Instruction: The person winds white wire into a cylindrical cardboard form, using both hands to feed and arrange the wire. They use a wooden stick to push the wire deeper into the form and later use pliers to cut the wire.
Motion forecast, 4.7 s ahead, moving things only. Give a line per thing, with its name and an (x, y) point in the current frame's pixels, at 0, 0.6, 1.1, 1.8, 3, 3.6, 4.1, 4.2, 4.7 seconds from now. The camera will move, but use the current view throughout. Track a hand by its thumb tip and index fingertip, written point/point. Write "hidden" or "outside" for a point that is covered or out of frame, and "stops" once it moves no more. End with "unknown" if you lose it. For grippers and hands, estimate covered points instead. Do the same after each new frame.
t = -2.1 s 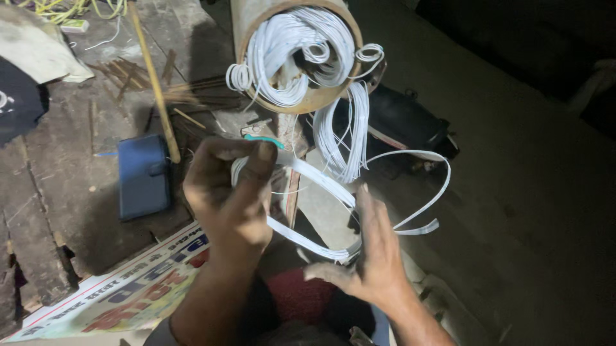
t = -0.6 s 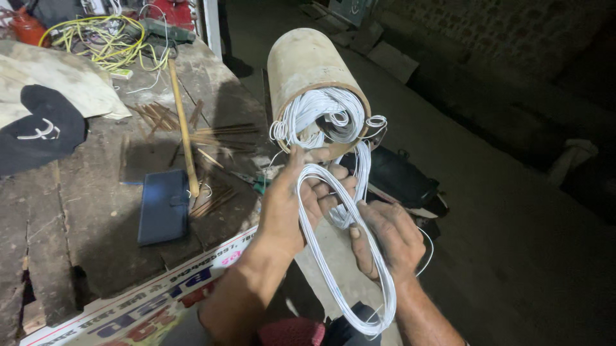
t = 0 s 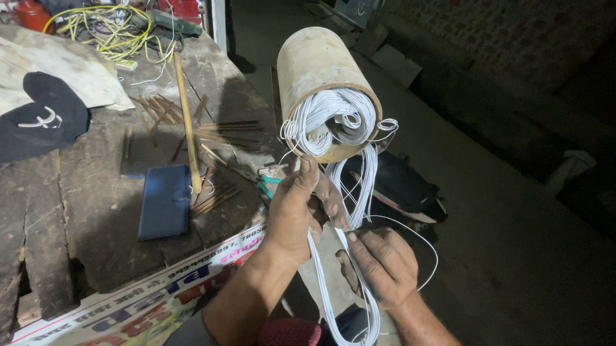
white wire coil: (342, 259) (356, 197) (353, 194) (348, 181) (332, 175) (334, 177) (332, 168) (336, 169) (329, 170)
left hand: (299, 162)/(319, 195) (331, 203)/(313, 165) (338, 173)/(315, 136) (334, 174)/(310, 131) (316, 162)/(302, 148) (330, 177)/(301, 138) (326, 164)/(301, 143) (323, 172)/(303, 146) (315, 163)/(301, 147)
right hand: (339, 252)/(353, 237) (371, 166)/(376, 155) (360, 166)/(369, 156) (360, 161)/(360, 144) (330, 188)/(331, 137) (323, 181)/(319, 132) (319, 165)/(319, 130) (318, 171)/(311, 140) (316, 189)/(323, 154)

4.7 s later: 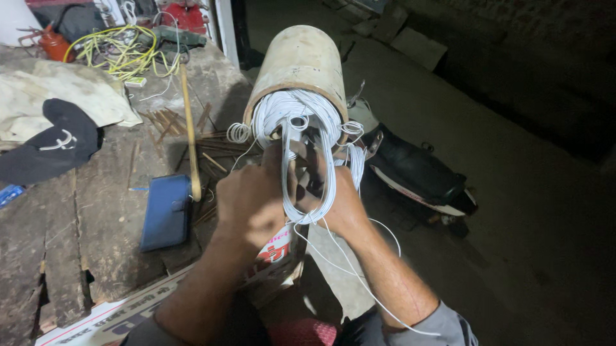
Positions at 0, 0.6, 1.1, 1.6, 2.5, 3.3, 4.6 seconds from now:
white wire coil: (308, 177) (308, 174) (308, 169) (311, 170) (298, 166) stops
left hand: (291, 171)/(277, 155) (296, 200)/(279, 169) (280, 188)/(270, 148) (281, 158)/(279, 156) (296, 177)/(284, 156) (280, 165)/(283, 138) (277, 163)/(283, 135)
right hand: (295, 198)/(302, 160) (296, 188)/(293, 138) (292, 193)/(292, 148) (316, 161)/(326, 154) (315, 171)/(326, 140) (346, 163)/(345, 136) (340, 171)/(334, 136)

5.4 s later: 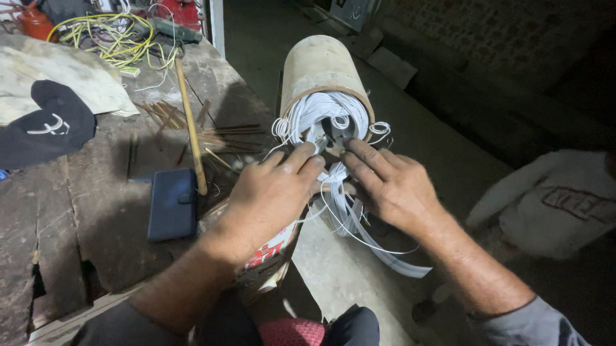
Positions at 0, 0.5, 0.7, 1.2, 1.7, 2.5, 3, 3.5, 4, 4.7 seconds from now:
white wire coil: (333, 171) (331, 164) (329, 157) (327, 142) (333, 144) (328, 143) (328, 143) (332, 144) (336, 151) (349, 152)
left hand: (317, 184)/(314, 161) (306, 192)/(316, 166) (305, 185)/(312, 164) (309, 176)/(325, 154) (312, 170)/(321, 152) (206, 171)/(190, 154) (296, 182)/(299, 167) (308, 146)/(313, 124) (351, 100)/(353, 82) (390, 103)/(384, 95)
right hand: (350, 185)/(348, 155) (354, 178)/(348, 155) (349, 175)/(358, 161) (359, 178)/(345, 155) (361, 171)/(348, 147) (399, 250)/(401, 225) (379, 177)/(384, 157) (355, 177)/(354, 139) (346, 177)/(347, 158) (377, 170)/(369, 144)

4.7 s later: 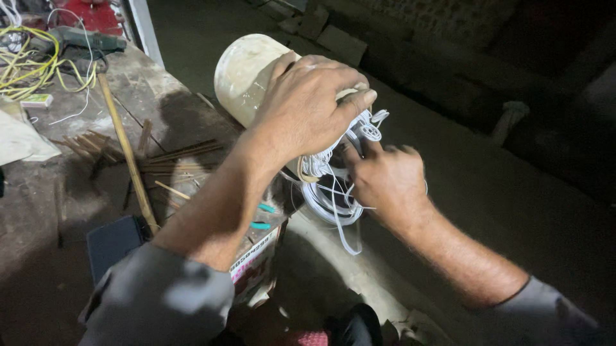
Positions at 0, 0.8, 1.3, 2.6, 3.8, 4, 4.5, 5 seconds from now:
beige cylindrical form: (281, 101) (281, 108) (277, 110) (275, 110) (283, 116) (284, 116) (282, 111) (280, 110)
white wire coil: (329, 161) (332, 159) (327, 156) (321, 159) (316, 170) (314, 171) (316, 165) (314, 162)
left hand: (368, 98)/(358, 88) (363, 105)/(351, 86) (352, 107)/(348, 88) (349, 103)/(343, 94) (348, 114)/(349, 97) (346, 118)/(349, 97) (355, 111)/(351, 93) (343, 108)/(351, 96)
right hand: (361, 172)/(348, 145) (362, 167)/(367, 172) (347, 146)/(346, 138) (338, 150)/(342, 148) (350, 180)/(345, 148) (365, 174)/(358, 162) (339, 168)/(340, 139) (345, 164)/(343, 150)

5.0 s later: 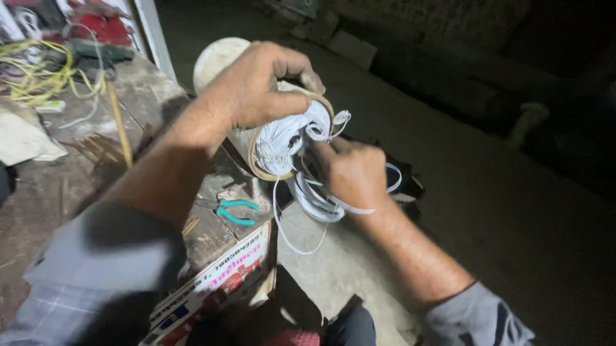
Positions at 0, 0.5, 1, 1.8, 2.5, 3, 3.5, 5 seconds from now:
beige cylindrical form: (265, 109) (265, 109) (268, 102) (280, 98) (262, 108) (270, 93) (276, 88) (252, 82)
white wire coil: (287, 156) (279, 160) (290, 147) (290, 147) (290, 147) hidden hidden (245, 128)
left hand: (306, 103)/(316, 92) (301, 103)/(308, 93) (315, 95)/(316, 84) (188, 220)/(163, 198) (229, 148)/(284, 86) (321, 150)/(326, 68) (258, 81)/(225, 39) (225, 123)/(218, 81)
right hand: (318, 158)/(316, 144) (305, 161)/(302, 151) (313, 222)/(314, 196) (332, 330)/(336, 324) (313, 339)/(316, 334) (309, 345)/(309, 336) outside (227, 185)/(243, 166)

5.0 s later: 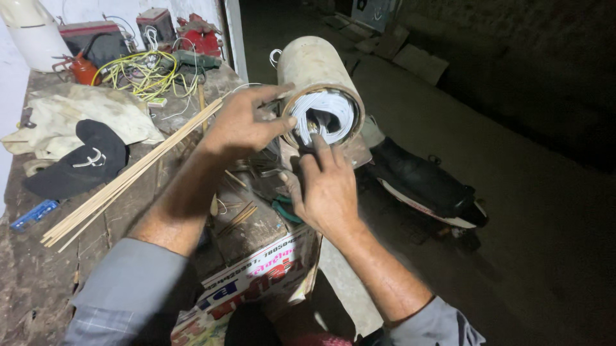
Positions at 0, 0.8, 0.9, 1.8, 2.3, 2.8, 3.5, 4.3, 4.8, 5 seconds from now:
long flat wooden stick: (205, 130) (205, 130) (205, 130) (205, 130) (205, 130) (205, 130) (177, 141) (487, 237) (480, 225) (455, 188)
left hand: (294, 124)/(292, 89) (305, 127)/(288, 66) (306, 128)/(288, 67) (316, 127)/(278, 81) (202, 132)/(196, 123) (221, 170)/(208, 156) (207, 140)/(203, 116) (320, 200)/(310, 181) (315, 182)/(317, 160) (322, 171)/(318, 158)
right hand: (288, 179)/(304, 163) (295, 161)/(305, 152) (295, 164)/(306, 154) (309, 168)/(321, 139) (369, 256)/(371, 252) (353, 310)/(357, 312) (344, 289)/(345, 286) outside/(543, 283) (528, 228)/(446, 209) (416, 146)/(384, 142)

